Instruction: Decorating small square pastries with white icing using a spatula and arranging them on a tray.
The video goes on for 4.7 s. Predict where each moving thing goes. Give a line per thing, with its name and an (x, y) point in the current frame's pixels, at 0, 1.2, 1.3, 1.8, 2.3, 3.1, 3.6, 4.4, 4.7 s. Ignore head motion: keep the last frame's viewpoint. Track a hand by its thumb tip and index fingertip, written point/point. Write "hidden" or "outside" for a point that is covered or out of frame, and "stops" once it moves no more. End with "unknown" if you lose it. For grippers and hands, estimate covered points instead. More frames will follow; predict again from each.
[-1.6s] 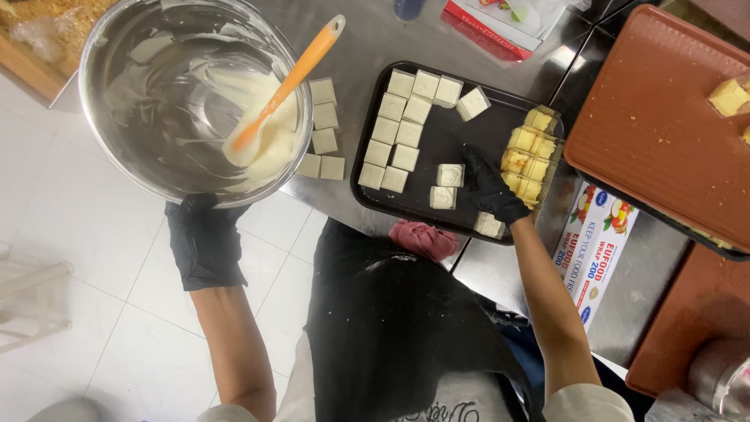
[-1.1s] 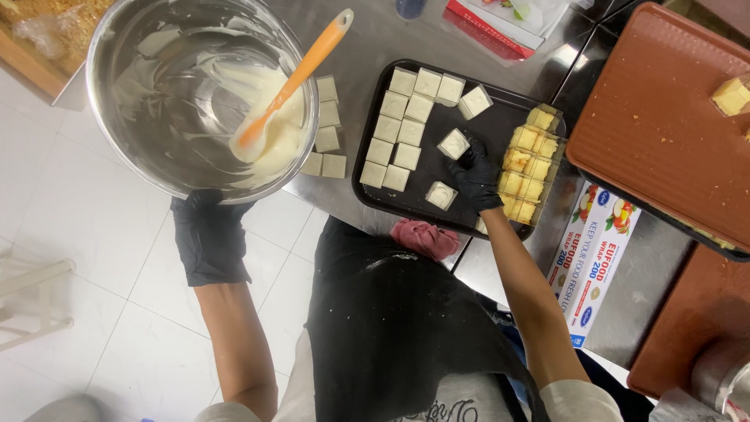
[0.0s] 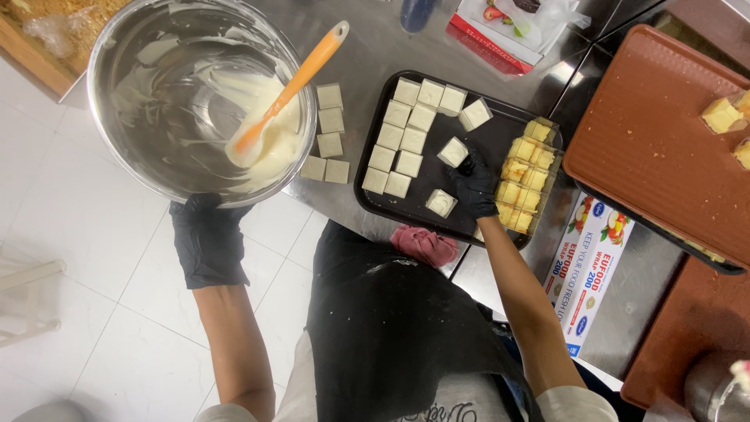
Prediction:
steel mixing bowl: (202, 100) (202, 102) (203, 102) (220, 94) (213, 98) (215, 96) (216, 100) (224, 82) (231, 93)
orange and white spatula: (286, 96) (286, 99) (285, 100) (305, 96) (299, 99) (299, 99) (299, 102) (309, 90) (315, 99)
iced square pastry cup: (454, 152) (451, 128) stops
iced square pastry cup: (441, 203) (441, 203) (441, 203) (448, 176) (444, 172) (439, 170) (434, 165) (431, 149) (431, 149)
iced square pastry cup: (490, 232) (490, 232) (490, 232) (490, 232) (490, 232) (490, 232) (490, 232) (492, 233) (461, 214)
left hand: (210, 195)/(197, 166) (220, 196)/(209, 165) (212, 192)/(203, 159) (221, 190)/(212, 161) (219, 195)/(204, 159) (218, 194)/(207, 163) (223, 195)/(214, 165) (223, 184)/(224, 158) (249, 187)/(232, 161)
right hand: (449, 171)/(459, 148) (464, 184)/(464, 162) (451, 215)/(460, 183) (440, 192)/(462, 169) (432, 187)/(452, 170) (429, 184)/(446, 163) (430, 179)/(448, 157) (471, 234)/(509, 230) (443, 228)/(471, 206)

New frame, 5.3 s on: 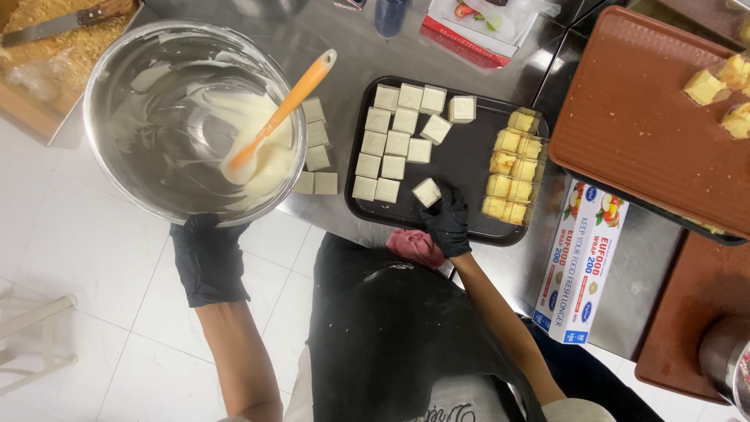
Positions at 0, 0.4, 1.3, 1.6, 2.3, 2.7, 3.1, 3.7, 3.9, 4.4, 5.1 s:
steel mixing bowl: (195, 123) (204, 121) (255, 97) (330, 106) (453, 121) (468, 133) (466, 127) (476, 104) (480, 99) (484, 97) (472, 103)
orange and white spatula: (278, 117) (286, 119) (339, 114) (388, 148) (503, 94) (459, 141) (468, 155) (512, 120) (549, 89) (513, 144) (487, 164)
iced square pastry cup: (427, 192) (424, 190) (418, 172) stops
square sponge pastry cup: hidden (500, 189) (457, 173) (441, 163) stops
square sponge pastry cup: hidden (495, 210) (447, 194) (436, 184) stops
left hand: (214, 214)/(203, 184) (211, 212)/(206, 184) (251, 193)/(249, 160) (279, 179)/(289, 172) (367, 176)/(371, 155) (369, 171)/(375, 152) (368, 162)/(375, 142) (381, 156)/(387, 107) (384, 154)/(396, 125) (390, 155)/(394, 110) (391, 149)/(389, 124)
right hand: (419, 208)/(440, 181) (415, 203)/(435, 177) (456, 187)/(451, 179) (480, 155)/(479, 142) (594, 162)/(578, 114) (574, 180)/(541, 139) (574, 192)/(528, 154) (604, 148)/(594, 116) (600, 155)/(594, 122) (551, 199)/(553, 175) (520, 207)/(517, 192)

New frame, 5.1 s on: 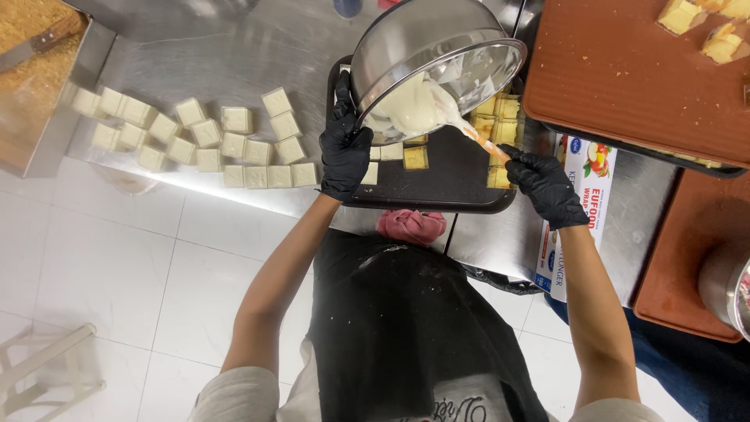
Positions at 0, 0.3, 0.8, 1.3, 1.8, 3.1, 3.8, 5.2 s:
steel mixing bowl: (437, 68) (432, 63) (430, 63) (429, 62) (434, 62) (424, 68) (428, 90) (437, 92)
orange and white spatula: (469, 129) (466, 133) (477, 137) (470, 139) (472, 134) (483, 145) (468, 159) (469, 157)
left hand: (365, 131)/(357, 105) (362, 127)/(351, 94) (362, 125)/(342, 80) (361, 124)/(342, 83) (366, 121)/(346, 79) (351, 130)/(329, 80) (361, 158)/(339, 115) (363, 153)/(346, 111)
right hand: (509, 168)/(504, 153) (506, 169)/(501, 164) (521, 181)/(519, 160) (511, 182)/(507, 164) (513, 179)/(511, 157) (529, 196)/(527, 173) (511, 201)/(508, 184) (514, 199)/(512, 183)

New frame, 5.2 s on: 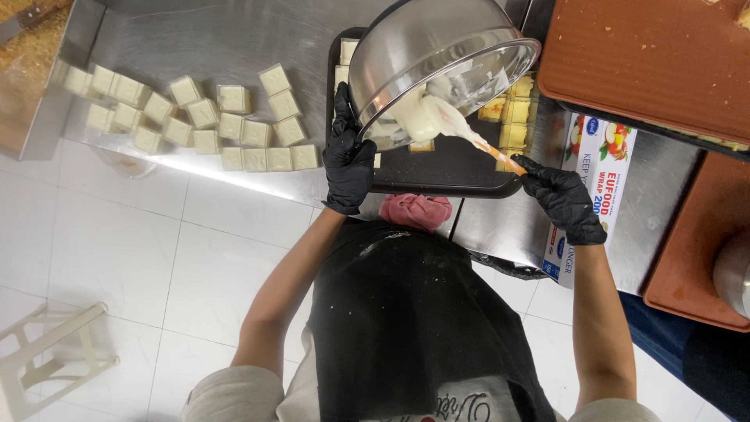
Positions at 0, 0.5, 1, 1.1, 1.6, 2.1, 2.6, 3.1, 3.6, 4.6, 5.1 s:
steel mixing bowl: (442, 70) (440, 68) (426, 61) (423, 60) (412, 58) (405, 52) (357, 34) (401, 26) (379, 32) (382, 34) (343, 45)
orange and white spatula: (477, 140) (486, 140) (485, 151) (485, 151) (475, 160) (472, 131) (478, 133) (469, 138) (523, 106) (492, 128) (445, 30)
left hand: (363, 138)/(344, 93) (364, 137)/(355, 94) (361, 132)/(339, 92) (358, 128)/(335, 88) (350, 117)/(338, 81) (341, 105)/(322, 64) (310, 80)/(302, 55) (339, 97)/(308, 51) (323, 90)/(315, 71) (333, 100)/(307, 58) (304, 124)/(302, 106)
right hand: (523, 184)/(521, 166) (535, 187)/(535, 167) (536, 195)/(538, 176) (536, 196)/(538, 175) (526, 205)/(531, 195) (531, 189)/(534, 164) (534, 197)/(530, 174) (529, 192)/(524, 167) (556, 182)/(562, 159) (551, 208)/(553, 172) (505, 99)/(517, 51)

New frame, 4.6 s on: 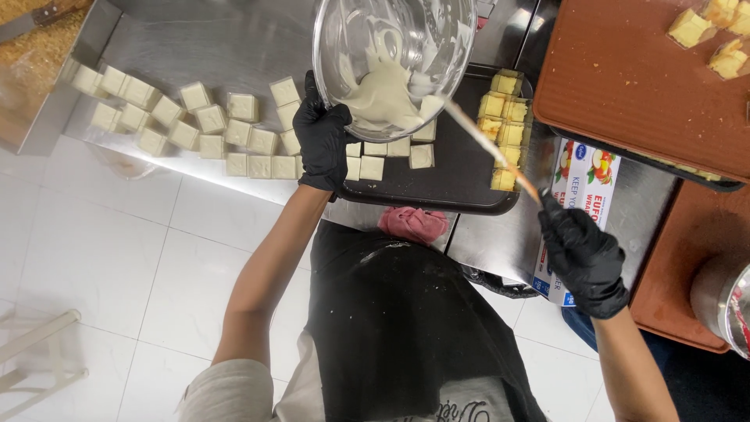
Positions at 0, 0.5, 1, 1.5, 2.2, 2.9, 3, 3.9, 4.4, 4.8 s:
steel mixing bowl: (394, 56) (359, 63) (221, 104) (193, 123) (198, 117) (186, 120) (185, 119) (109, 139) (89, 142) (97, 139)
orange and white spatula: (492, 149) (455, 57) (281, 114) (261, 131) (267, 127) (256, 129) (255, 128) (191, 138) (172, 143) (181, 145)
square sponge pastry cup: (425, 130) (425, 130) (422, 133) (444, 145) (444, 150) (439, 144) (438, 145) (433, 124) stops
square sponge pastry cup: (422, 156) (422, 156) (422, 156) (422, 156) (422, 156) (422, 156) (422, 156) (422, 156) (423, 172) (427, 171)
left hand: (344, 114)/(321, 73) (317, 134)/(315, 117) (241, 184)/(229, 161) (215, 205)/(205, 175) (216, 203)/(208, 175) (206, 206)/(192, 175) (206, 205)/(194, 177) (155, 227)/(130, 195) (137, 227)/(119, 202) (130, 223)/(122, 194)
right hand: (546, 225)/(549, 192) (503, 124)/(515, 81) (421, 154)/(427, 123) (436, 162)/(456, 134) (434, 162)/(455, 134) (436, 159)/(452, 126) (436, 161)/(451, 124) (423, 191)/(451, 149) (420, 185)/(439, 157) (424, 182)/(441, 158)

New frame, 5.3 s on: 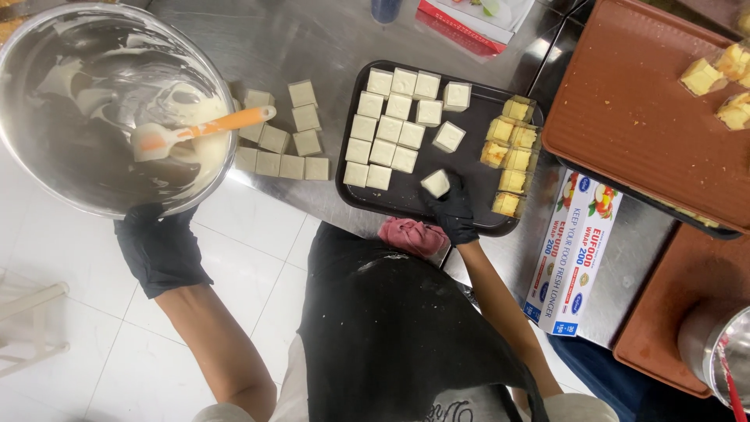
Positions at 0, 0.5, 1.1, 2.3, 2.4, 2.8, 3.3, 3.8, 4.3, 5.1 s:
steel mixing bowl: (114, 111) (112, 110) (112, 111) (169, 96) (189, 86) (329, 78) (441, 100) (485, 124) (476, 116) (468, 103)
orange and white spatula: (202, 129) (201, 127) (199, 130) (248, 128) (263, 122) (354, 124) (536, 80) (463, 137) (572, 89) (483, 163)
square sponge pastry cup: (436, 183) (436, 184) (438, 178) (427, 152) (427, 152) (427, 152) hidden hidden hidden hidden
pair of yellow pastry cups: (497, 143) (497, 143) (497, 143) (451, 188) (437, 186) (430, 202) stops
left hand: (155, 199)/(141, 168) (146, 200)/(134, 170) (151, 203)/(132, 171) (175, 181)/(171, 151) (190, 173)/(188, 142) (282, 164)/(283, 146) (356, 162)/(357, 139) (376, 153)/(376, 141) (374, 158)/(380, 118) (369, 162)/(366, 107)
right hand: (425, 193)/(445, 173) (425, 194)/(445, 170) (424, 188)/(448, 164) (430, 207)/(454, 175) (417, 207)/(440, 176) (431, 205)/(442, 149) (594, 164)/(578, 105) (589, 172)/(541, 116) (646, 161)/(603, 104) (523, 207)/(518, 185)

